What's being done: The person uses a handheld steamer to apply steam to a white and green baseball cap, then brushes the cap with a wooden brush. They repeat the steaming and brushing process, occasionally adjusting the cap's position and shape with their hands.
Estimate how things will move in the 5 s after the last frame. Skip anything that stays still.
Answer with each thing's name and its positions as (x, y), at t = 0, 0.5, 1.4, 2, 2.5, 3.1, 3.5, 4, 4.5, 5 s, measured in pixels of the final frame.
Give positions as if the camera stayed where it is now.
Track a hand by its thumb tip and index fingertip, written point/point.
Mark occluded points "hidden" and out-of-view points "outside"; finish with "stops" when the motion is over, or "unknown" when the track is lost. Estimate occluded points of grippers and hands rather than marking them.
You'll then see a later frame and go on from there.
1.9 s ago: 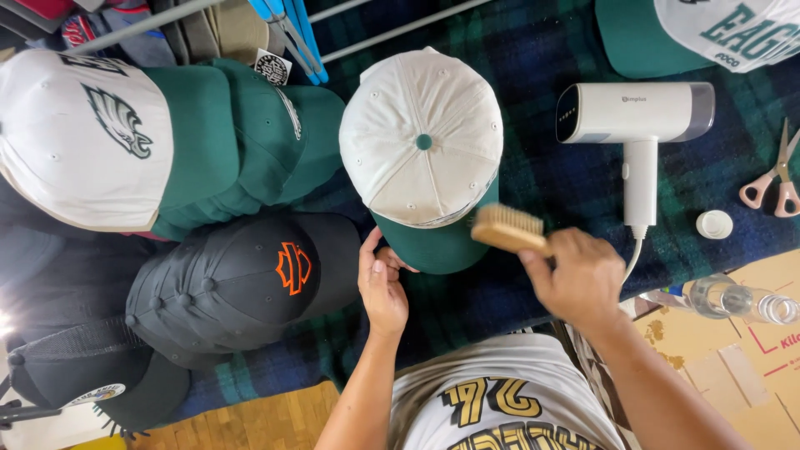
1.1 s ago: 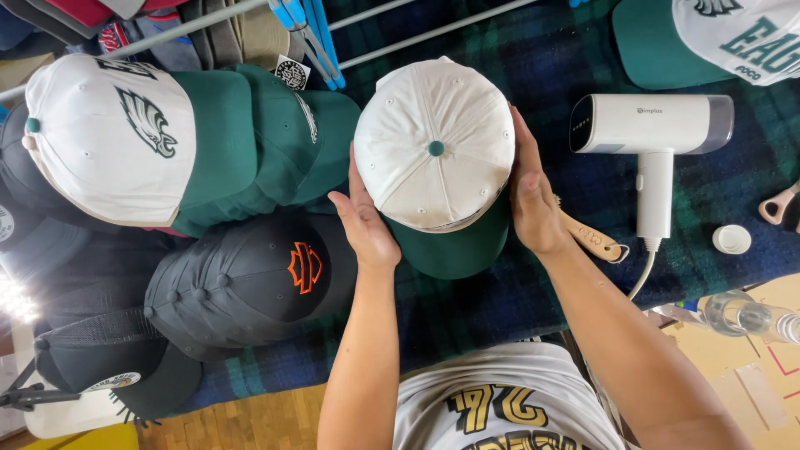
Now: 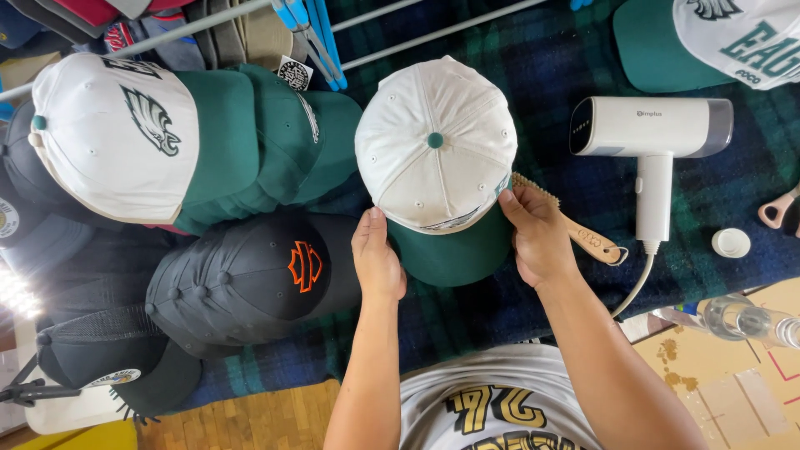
left hand: (375, 206)/(393, 207) (373, 208)/(388, 202) (336, 118)/(369, 128) (405, 86)/(408, 105) (402, 84)/(381, 89) (386, 202)/(372, 185) (397, 196)/(377, 192) (397, 194)/(376, 193) (387, 205)/(365, 187) (356, 198)/(382, 166)
right hand: (502, 190)/(492, 196) (501, 187)/(495, 198) (506, 81)/(483, 102) (435, 60)/(436, 87) (438, 63)/(437, 77) (482, 198)/(498, 167) (473, 197)/(505, 163) (465, 201)/(503, 175) (476, 214)/(513, 170) (553, 231)/(539, 185)

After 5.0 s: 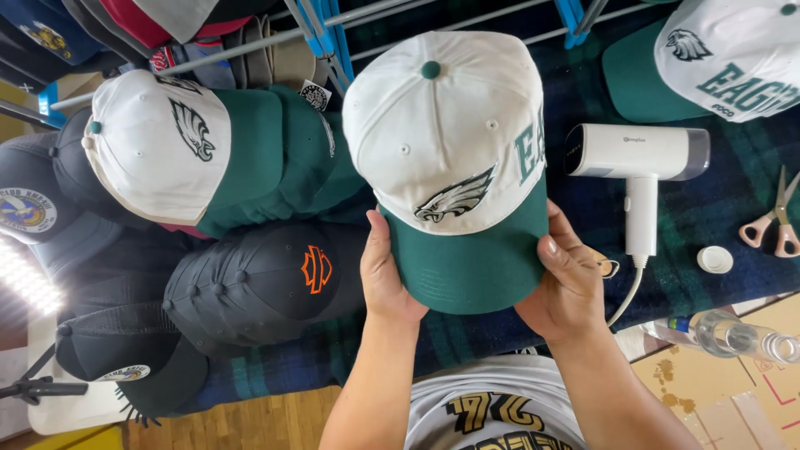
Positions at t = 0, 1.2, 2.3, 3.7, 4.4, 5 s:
white and green Eagles cap: (452, 169) (506, 223) (537, 306) (476, 244) (480, 273) (474, 278)
left hand: (374, 202)/(398, 176) (459, 313)/(453, 214) (489, 322)/(511, 310) (429, 226)/(416, 218) (422, 257)/(446, 265) (416, 287)/(459, 249)
right hand: (547, 238)/(534, 198) (575, 291)/(579, 244) (664, 322)/(518, 248) (584, 256)/(520, 248) (568, 300)/(541, 266) (553, 299)/(531, 266)

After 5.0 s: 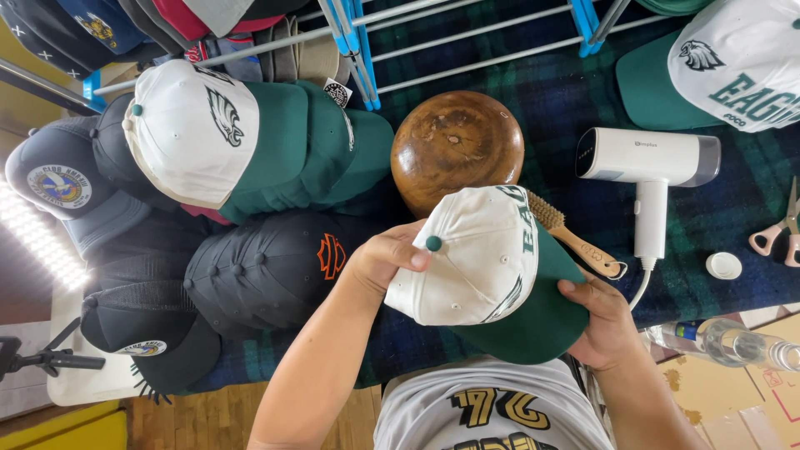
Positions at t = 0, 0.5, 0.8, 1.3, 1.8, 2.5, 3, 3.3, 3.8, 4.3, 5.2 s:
white and green Eagles cap: (485, 269) (472, 257) (432, 198) (242, 111) (239, 119) (245, 132) stops
white and green Eagles cap: (722, 69) (722, 69) (722, 69) (722, 69) (722, 69) (722, 69) (759, 42) (750, 48) (742, 53) outside (549, 176)
left hand: (433, 264)/(475, 231) (395, 252)/(438, 195) (269, 243)/(285, 194) (426, 285)/(419, 279) (425, 286)/(417, 278) (420, 286)/(413, 281) (428, 281)/(421, 281) (433, 282)/(426, 283) (447, 281)/(441, 279) (549, 242)/(530, 190) (465, 218)/(502, 187)
right hand: (563, 291)/(542, 258) (561, 305)/(541, 282) (527, 251)/(504, 205) (331, 117)/(319, 109) (296, 105)/(318, 104) (449, 186)/(456, 138) (749, 24)/outside (717, 35)/outside (727, 20)/(786, 3) outside (612, 265)/(585, 244)

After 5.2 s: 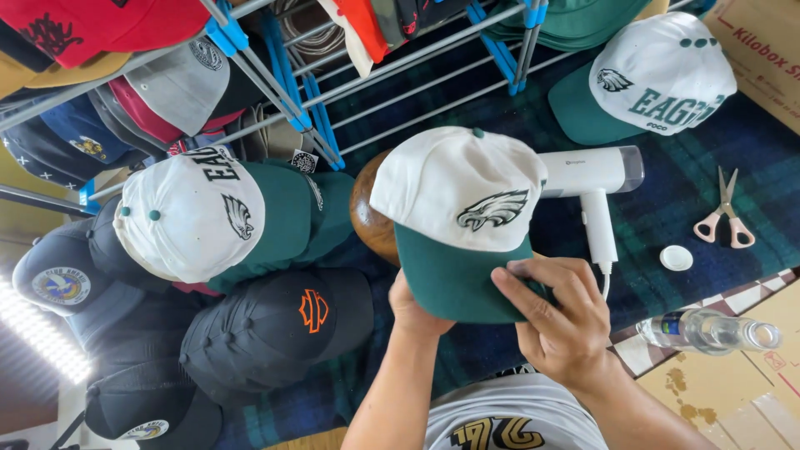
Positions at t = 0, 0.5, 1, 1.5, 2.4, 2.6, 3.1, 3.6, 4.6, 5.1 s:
white and green Eagles cap: (212, 212) (212, 212) (212, 212) (212, 212) (212, 212) (212, 212) (212, 212) (212, 212) (212, 212) (285, 196)
white and green Eagles cap: (460, 219) (401, 192) (408, 215) stops
left hand: (414, 261)/(444, 228) (335, 141)/(322, 127) (355, 159)/(361, 146) (326, 188)/(353, 150) (309, 196)/(355, 156) (312, 198)/(361, 162) (421, 280)/(333, 210) (341, 215)/(344, 164) (315, 237)/(275, 212) (257, 191)/(234, 179)
right hand: (529, 286)/(498, 272) (504, 266)/(453, 257) (455, 265)/(429, 260) (477, 235)/(490, 145) (447, 155)/(407, 119) (473, 145)/(420, 126) (427, 280)/(469, 166) (446, 175)/(423, 121) (471, 158)/(459, 141) (371, 296)/(375, 272)

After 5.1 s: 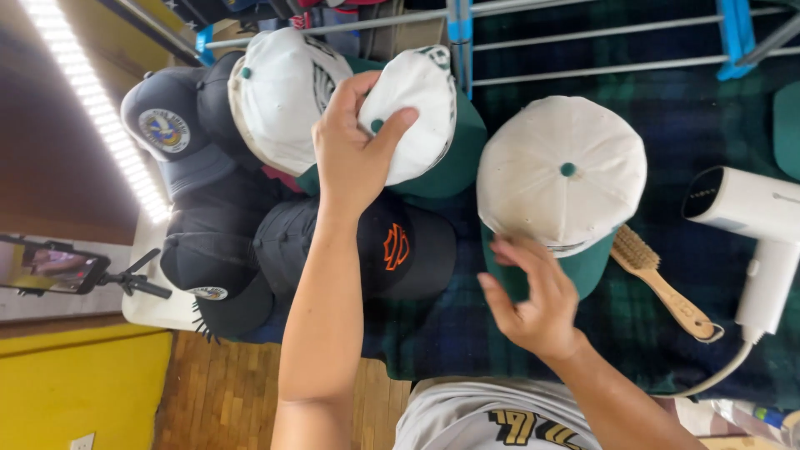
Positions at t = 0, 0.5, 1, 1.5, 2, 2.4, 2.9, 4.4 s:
wooden brush: (655, 281) (655, 281) (655, 281) (655, 281) (655, 281) (650, 262) (620, 283) (649, 246)
white and green Eagles cap: (416, 121) (314, 80) (325, 79) (323, 96) stops
white and green Eagles cap: (560, 194) (560, 194) (560, 194) (560, 194) (556, 195) (547, 195) (540, 191) (547, 189)
left hand: (410, 109)/(386, 84) (268, 4)/outside (334, 59)/(278, 27) (519, 133)/(523, 86) (467, 123)/(510, 97) (520, 262)/(475, 202) (493, 248)/(494, 255) (519, 261)/(494, 249)
right hand: (486, 274)/(499, 250) (401, 152)/(423, 105) (400, 208)/(429, 143) (671, 212)/(687, 151) (698, 201)/(665, 148) (624, 271)/(662, 240) (619, 283)/(627, 287) (638, 254)/(650, 230)

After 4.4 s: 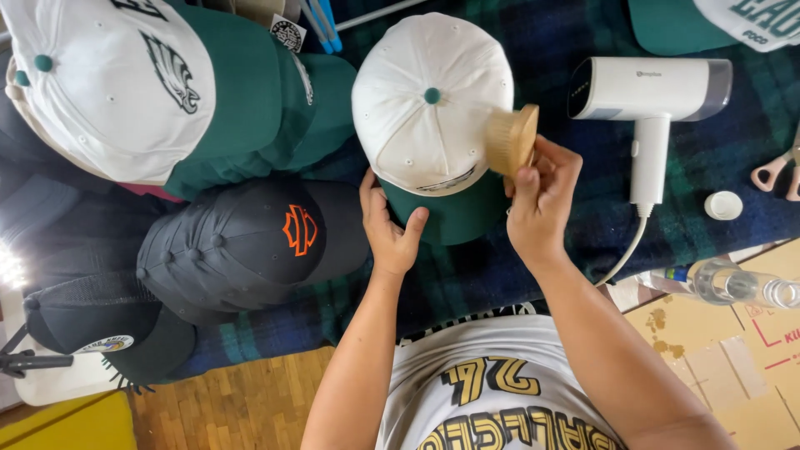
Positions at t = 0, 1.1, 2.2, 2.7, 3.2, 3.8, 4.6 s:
wooden brush: (522, 156) (550, 74) (535, 96) (508, 83) (522, 40) (550, 89) outside
left hand: (424, 209)/(400, 203) (429, 206)/(396, 195) (428, 207)/(399, 193) (428, 208)/(397, 195) (424, 202)/(396, 178) (430, 202)/(402, 191) (413, 199)/(391, 181)
right hand: (526, 167)/(533, 140) (570, 63)/(574, 54) (560, 92)/(550, 85) (508, 88)/(514, 80) (545, 38)/(538, 26) (577, 83)/(559, 74) outside/(407, 3)

